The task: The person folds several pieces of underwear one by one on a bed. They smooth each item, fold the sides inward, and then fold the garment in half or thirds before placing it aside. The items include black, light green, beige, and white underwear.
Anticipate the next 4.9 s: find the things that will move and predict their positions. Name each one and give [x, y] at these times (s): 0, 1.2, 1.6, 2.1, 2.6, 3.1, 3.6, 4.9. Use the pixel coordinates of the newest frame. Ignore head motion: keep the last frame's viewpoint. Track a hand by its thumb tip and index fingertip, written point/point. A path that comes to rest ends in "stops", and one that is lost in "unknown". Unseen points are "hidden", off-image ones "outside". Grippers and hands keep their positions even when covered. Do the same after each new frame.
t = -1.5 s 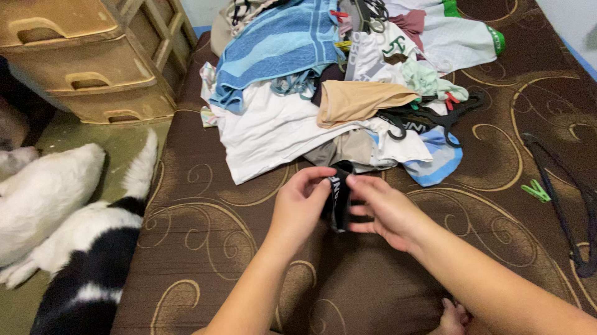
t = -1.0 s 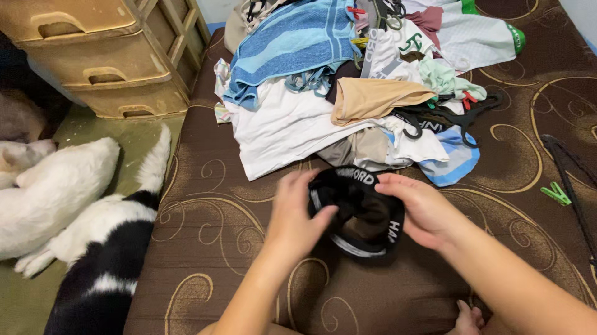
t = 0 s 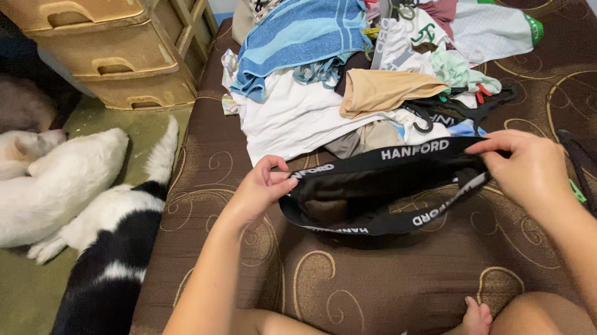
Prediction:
black Hanford briefs: [382, 191] [318, 217] [319, 214] [324, 216] [356, 179] [360, 158] [380, 175] [386, 162]
left hand: [294, 183]/[287, 169] [249, 198]/[262, 183] [241, 200]/[252, 186] [275, 207]/[267, 202] [237, 139]/[253, 118] [277, 164]/[276, 147] [304, 183]/[312, 188] [286, 140]/[273, 129]
right hand: [492, 156]/[480, 152] [393, 188]/[365, 173] [384, 174]/[365, 169] [363, 188]/[376, 175] [447, 153]/[428, 148] [417, 171]/[430, 151] [442, 129]/[442, 129] [530, 148]/[531, 137]

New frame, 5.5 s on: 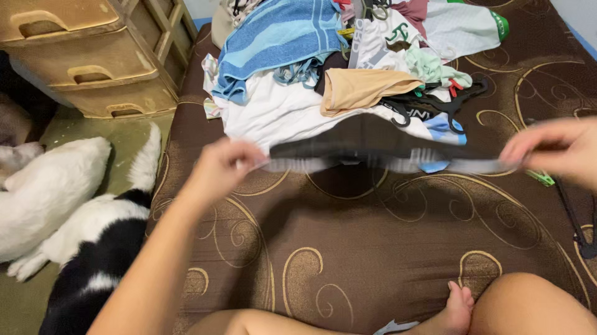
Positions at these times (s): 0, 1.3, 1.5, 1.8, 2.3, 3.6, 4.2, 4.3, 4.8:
black Hanford briefs: [373, 147] [356, 219] [362, 217] [356, 212] [360, 214] [356, 205] [357, 211] [358, 217] [362, 205]
left hand: [256, 164]/[262, 157] [322, 171]/[329, 165] [340, 174]/[342, 158] [330, 149]/[327, 148] [346, 159]/[336, 152] [329, 251]/[332, 240] [344, 246]/[327, 231] [340, 186]/[333, 177] [341, 150]/[335, 143]
right hand: [521, 163]/[512, 156] [368, 173]/[370, 153] [373, 171]/[372, 154] [368, 171]/[371, 153] [367, 172]/[373, 155] [381, 262]/[376, 242] [374, 237]/[380, 230] [375, 186]/[379, 177] [372, 153]/[375, 146]

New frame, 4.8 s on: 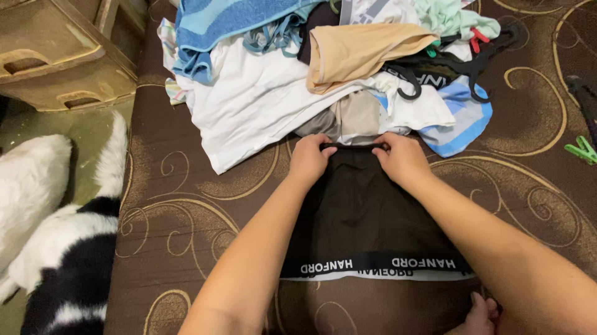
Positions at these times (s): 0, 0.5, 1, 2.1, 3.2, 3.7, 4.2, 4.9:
black Hanford briefs: [364, 216] [362, 243] [366, 251] [318, 245] [335, 254] [334, 257] [341, 254] [361, 252]
left hand: [335, 150]/[327, 140] [331, 266]/[339, 260] [283, 236]/[295, 223] [364, 248]/[350, 233] [363, 219]/[353, 207] [310, 234]/[301, 215] [286, 246]/[271, 231] [337, 254]/[335, 233]
right hand: [374, 152]/[378, 143] [399, 272]/[390, 265] [428, 245]/[423, 214] [373, 277]/[366, 259] [401, 227]/[410, 213] [372, 279]/[364, 238] [303, 301]/[305, 291] [394, 241]/[400, 218]

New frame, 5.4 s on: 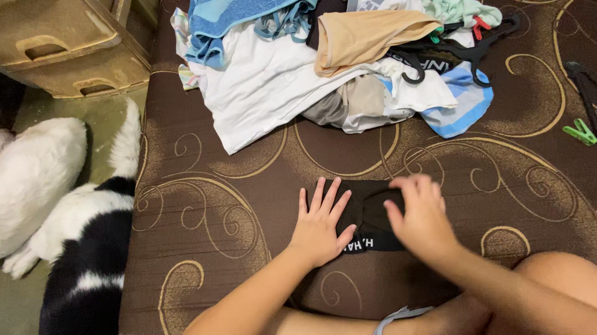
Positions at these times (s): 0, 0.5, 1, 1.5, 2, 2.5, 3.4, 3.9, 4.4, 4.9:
black Hanford briefs: [368, 214] [370, 213] [363, 213] [356, 162] [346, 155] [370, 148] [402, 152] [380, 193] [207, 152] [180, 149]
left hand: [353, 229]/[346, 191] [358, 227]/[343, 187] [340, 204]/[327, 181] [324, 157]/[311, 152] [334, 177]/[320, 150] [362, 167]/[349, 129] [389, 170]/[390, 138] [373, 174]/[372, 170] [194, 153]/[181, 138] [197, 152]/[168, 132]
right hand: [390, 206]/[398, 187] [404, 219]/[416, 219] [386, 206]/[398, 176] [383, 153]/[400, 133] [355, 179]/[358, 149] [382, 142]/[363, 146] [395, 173]/[416, 163] [384, 180]/[381, 164] [341, 164]/[344, 155] [326, 58]/[328, 51]

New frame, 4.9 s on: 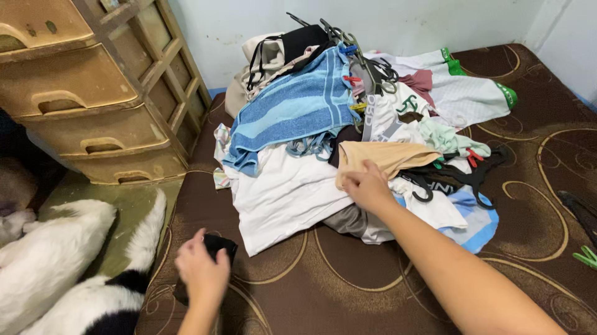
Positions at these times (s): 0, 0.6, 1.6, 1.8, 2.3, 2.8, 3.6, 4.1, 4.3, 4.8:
black Hanford briefs: [215, 256] [209, 275] stops
beige underwear: [384, 158] [398, 200] [316, 244] [325, 253] [562, 250] [537, 240] [542, 218] [530, 248] [523, 250] [526, 279]
light green underwear: [448, 139] [448, 139] [423, 175] [421, 170] [426, 171] [408, 282] [419, 276] [514, 320] stops
black plastic hanger: [466, 179] hidden [409, 223] [431, 210] [470, 126] [431, 179] [426, 169] [423, 180] [425, 185] [432, 190]
red clothespin: [474, 158] hidden [403, 204] [412, 191] [428, 147] [398, 210] [408, 219] outside outside [591, 223]
teal clothespin: [438, 162] hidden hidden hidden [541, 196] [528, 196] [504, 197] [488, 206] [491, 211] [484, 222]
left hand: [223, 253]/[201, 233] [375, 208]/[356, 166] [254, 236]/[261, 230] [236, 258]/[244, 251] [325, 206]/[306, 177] [368, 203]/[356, 202] [355, 206]/[345, 206] [361, 214]/[350, 213] stops
right hand: [347, 180]/[349, 174] [418, 178]/[410, 169] [401, 231]/[381, 246] [429, 218]/[423, 220] [527, 146]/[515, 145] [435, 211]/[440, 199] [422, 235]/[420, 220] outside outside [495, 241]/[497, 231]

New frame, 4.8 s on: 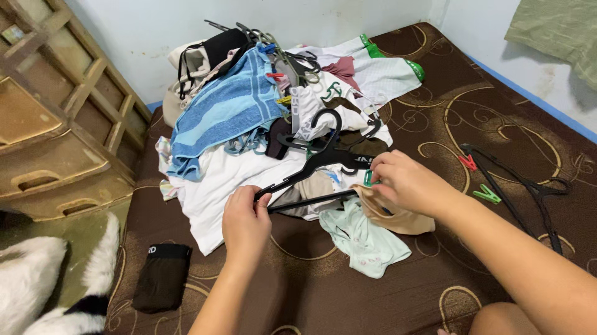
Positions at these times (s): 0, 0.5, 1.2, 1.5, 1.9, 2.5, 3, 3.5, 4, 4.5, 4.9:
beige underwear: [396, 214] [391, 213] [391, 205] [393, 213] [377, 216] [381, 206] [413, 202] stops
light green underwear: [364, 240] [364, 240] [364, 240] [364, 240] [364, 240] [364, 240] [362, 234] [320, 263] [338, 281] [285, 260] [274, 271]
black plastic hanger: [325, 160] [323, 170] [338, 167] [331, 158] [383, 128] [533, 195] [514, 208] stops
teal clothespin: [369, 178] [368, 188] [468, 199] [511, 204] stops
left hand: [268, 195]/[260, 196] [269, 199]/[262, 198] [271, 188]/[265, 185] [266, 179]/[240, 169] [356, 196]/[348, 193] [370, 174]/[370, 168] [349, 237]/[338, 240] [320, 245]/[301, 204] [333, 290]/[334, 278] [285, 238]/[286, 225] [267, 233]/[262, 225]
right hand: [377, 190]/[377, 182] [373, 189]/[370, 180] [431, 179]/[450, 152] [356, 171]/[356, 173] [370, 153]/[367, 146] [542, 184]/[558, 189] [389, 236]/[380, 214] [349, 202]/[337, 198] [356, 266]/[347, 263] [315, 265]/[315, 242] [327, 224]/[323, 216]

